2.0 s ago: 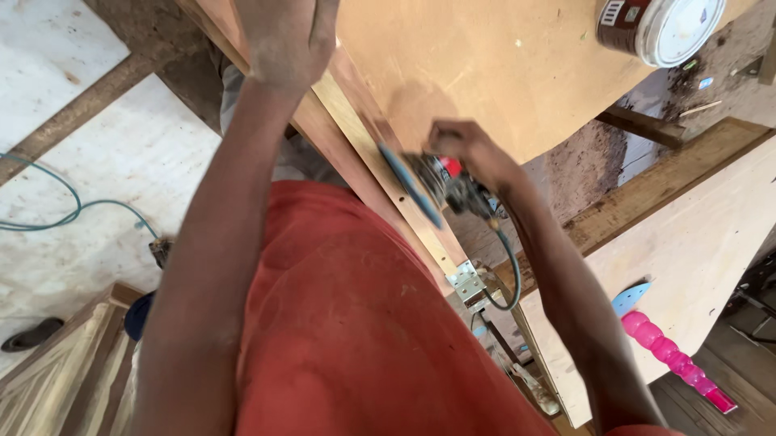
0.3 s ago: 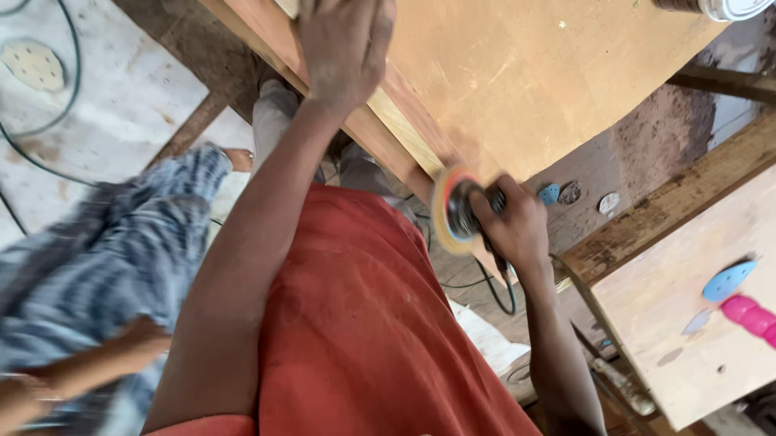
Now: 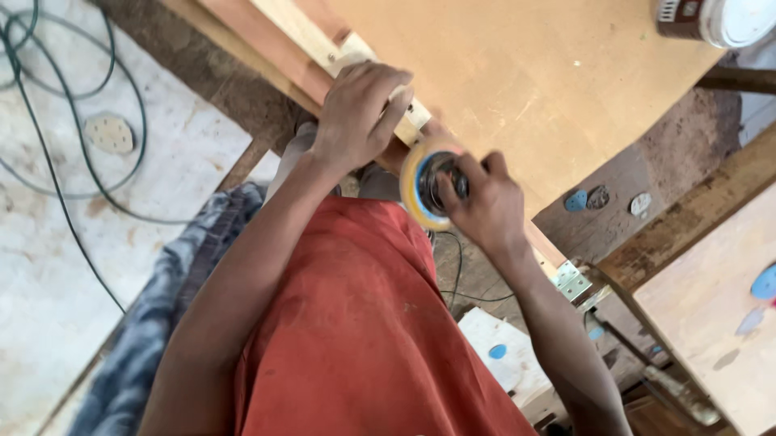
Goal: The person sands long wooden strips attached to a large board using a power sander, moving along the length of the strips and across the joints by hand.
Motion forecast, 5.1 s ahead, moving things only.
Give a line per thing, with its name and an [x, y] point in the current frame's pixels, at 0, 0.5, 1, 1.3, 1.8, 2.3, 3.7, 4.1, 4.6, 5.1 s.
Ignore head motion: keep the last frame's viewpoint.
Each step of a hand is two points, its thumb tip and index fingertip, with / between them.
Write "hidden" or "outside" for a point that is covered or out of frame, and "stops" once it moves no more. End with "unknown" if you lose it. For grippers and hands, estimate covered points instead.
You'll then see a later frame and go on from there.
power disc sander with blue pad and air hose: [440, 184] [572, 290] [519, 255] [533, 244] [566, 307] [531, 253] [512, 296] [453, 246] [381, 142] outside
left hand: [405, 95]/[409, 85] [469, 271]/[497, 239] [419, 238]/[436, 204] [410, 232]/[425, 196] [405, 228]/[426, 191] [409, 213]/[417, 173] [469, 227]/[492, 197] [386, 137]/[396, 79] [258, 20]/outside outside
right hand: [445, 183]/[460, 171] [577, 285]/[592, 289] [510, 256]/[528, 252] [525, 245]/[542, 247] [569, 309]/[574, 324] [514, 253]/[530, 262] [536, 294]/[530, 272] [468, 256]/[466, 226] [432, 111]/[409, 93] outside

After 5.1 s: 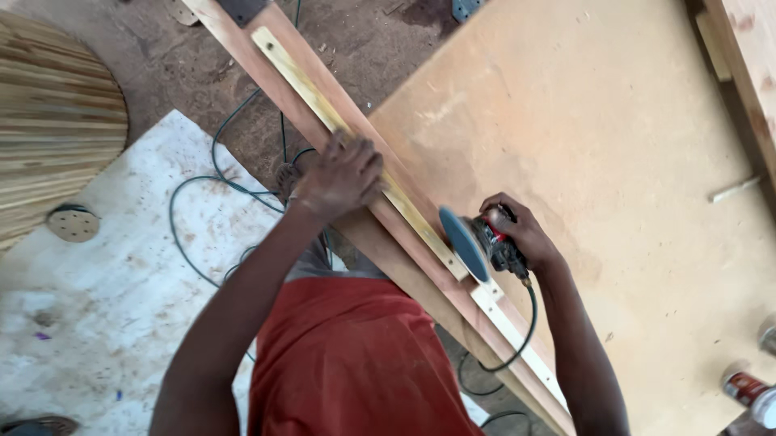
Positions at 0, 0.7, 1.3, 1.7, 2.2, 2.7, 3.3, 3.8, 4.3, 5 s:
power disc sander with blue pad and air hose: [483, 243] [416, 87] [395, 84] [412, 115] [393, 91] [431, 149] [482, 219] [393, 91] [403, 112] [463, 266]
left hand: [383, 190]/[378, 159] [365, 117]/[307, 48] [362, 129]/[296, 51] [358, 133]/[297, 57] [353, 132]/[299, 53] [320, 96]/[275, 43] [323, 82]/[285, 61] [336, 95]/[284, 48] [336, 100]/[288, 55] [333, 177]/[352, 159]
right hand: [493, 216]/[487, 215] [407, 56]/[413, 62] [377, 49]/[390, 56] [397, 84]/[408, 89] [381, 56]/[395, 66] [418, 121]/[427, 128] [470, 193]/[475, 200] [390, 60]/[393, 73] [397, 80]/[405, 95] [480, 254]/[474, 252]

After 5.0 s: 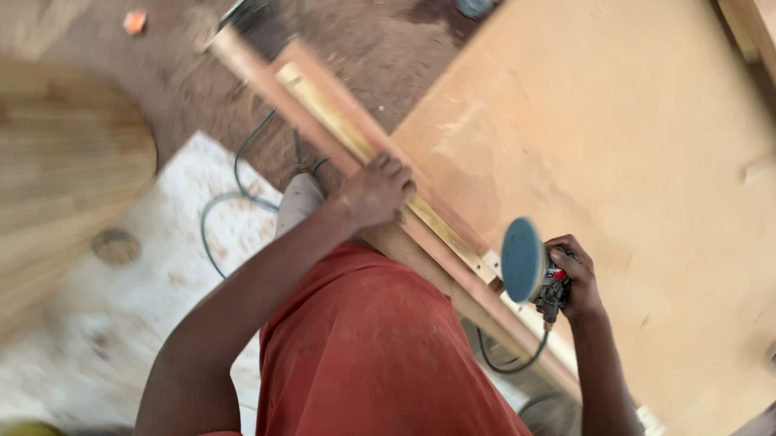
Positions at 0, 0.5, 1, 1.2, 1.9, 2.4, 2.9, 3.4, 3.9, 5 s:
power disc sander with blue pad and air hose: [536, 270] [534, 324] [527, 317] [524, 288] [526, 306] [496, 300] [511, 309] [505, 302] [506, 353] [556, 343]
left hand: [391, 206]/[405, 183] [401, 204]/[420, 194] [377, 189]/[399, 172] [388, 188]/[402, 167] [401, 175]/[411, 161] [474, 231]/[463, 223] [428, 214]/[439, 210] [446, 207]/[466, 194] [529, 285]/[563, 285] [581, 310]/[580, 305]
right hand: [554, 256]/[546, 253] [547, 347]/[553, 321] [538, 340]/[538, 329] [537, 313]/[529, 313] [538, 323]/[531, 324] [503, 316]/[498, 312] [515, 326]/[512, 321] [518, 321]/[511, 318] [511, 373]/[507, 368] [558, 356]/[550, 351]

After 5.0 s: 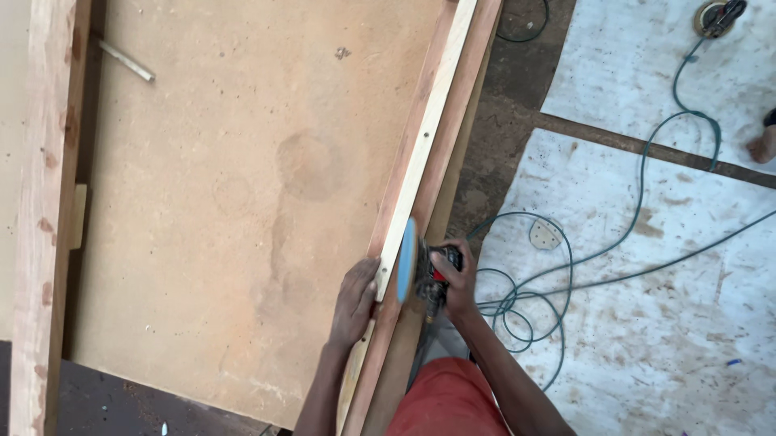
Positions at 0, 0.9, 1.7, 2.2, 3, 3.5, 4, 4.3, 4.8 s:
power disc sander with blue pad and air hose: [424, 268] [545, 79] [606, 206] [612, 198] [628, 214] [562, 148] [585, 144] [586, 141] [589, 161]
left hand: [372, 282]/[374, 258] [411, 250]/[392, 216] [461, 229]/[450, 196] [688, 332]/[708, 305] [686, 233]/[680, 213] [516, 223]/[505, 214] [505, 222]/[480, 221] [496, 214]/[472, 214] [623, 139]/[592, 133]
right hand: [439, 256]/[443, 252] [563, 73]/[571, 76] [615, 198]/[628, 198] [624, 192]/[639, 189] [657, 213]/[634, 208] [569, 168]/[574, 123] [598, 167]/[580, 138] [599, 162]/[584, 132] [632, 172]/[611, 138]

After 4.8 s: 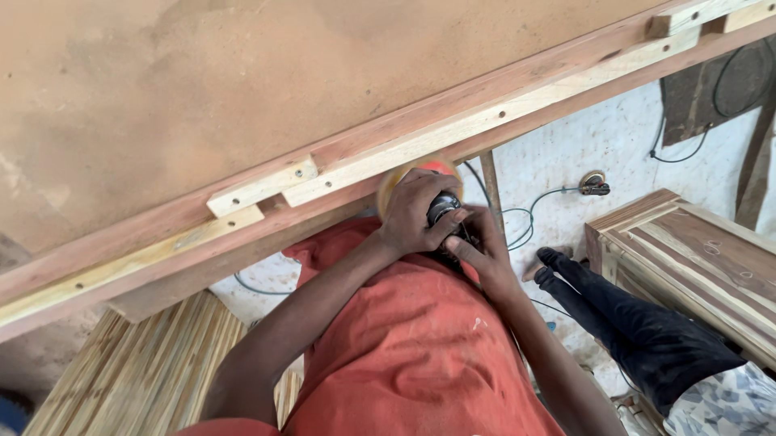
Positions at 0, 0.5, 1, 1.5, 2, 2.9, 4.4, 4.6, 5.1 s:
power disc sander with blue pad and air hose: [432, 202] [459, 195] [455, 193] [459, 179] [466, 185] [507, 164] [609, 129] [610, 122] [621, 118]
left hand: [466, 218]/[458, 185] [503, 207]/[494, 193] [493, 211]/[486, 194] [497, 194]/[488, 178] [510, 214]/[501, 181] [548, 181]/[549, 169] [664, 140]/[657, 132] [668, 132]/[660, 126] [678, 130]/[672, 122]
right hand: [444, 241]/[463, 199] [470, 223]/[466, 224] [468, 232]/[457, 235] [482, 203]/[457, 214] [493, 210]/[466, 223] [520, 193]/[498, 209] [626, 156]/[585, 172] [616, 157]/[577, 176] [620, 155]/[586, 173]

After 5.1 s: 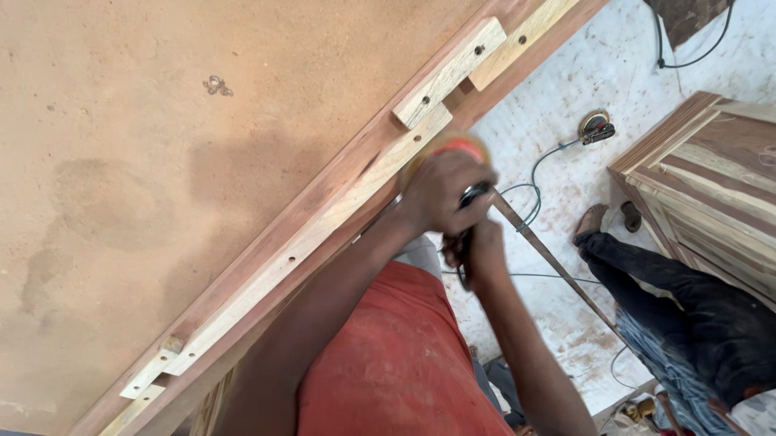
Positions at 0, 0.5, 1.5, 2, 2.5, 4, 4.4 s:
power disc sander with blue pad and air hose: [452, 182] [466, 174] [526, 144] [508, 148] [510, 151] [512, 154] [526, 133]
left hand: [489, 199]/[487, 185] [506, 192]/[505, 172] [576, 164]/[570, 144] [548, 168]/[549, 146] [555, 165]/[556, 142] [560, 157]/[555, 144] [576, 139]/[568, 132]
right hand: [478, 205]/[452, 231] [490, 197]/[464, 220] [571, 157]/[520, 181] [528, 179]/[501, 200] [540, 171]/[506, 199] [534, 171]/[501, 198] [560, 151]/[515, 181]

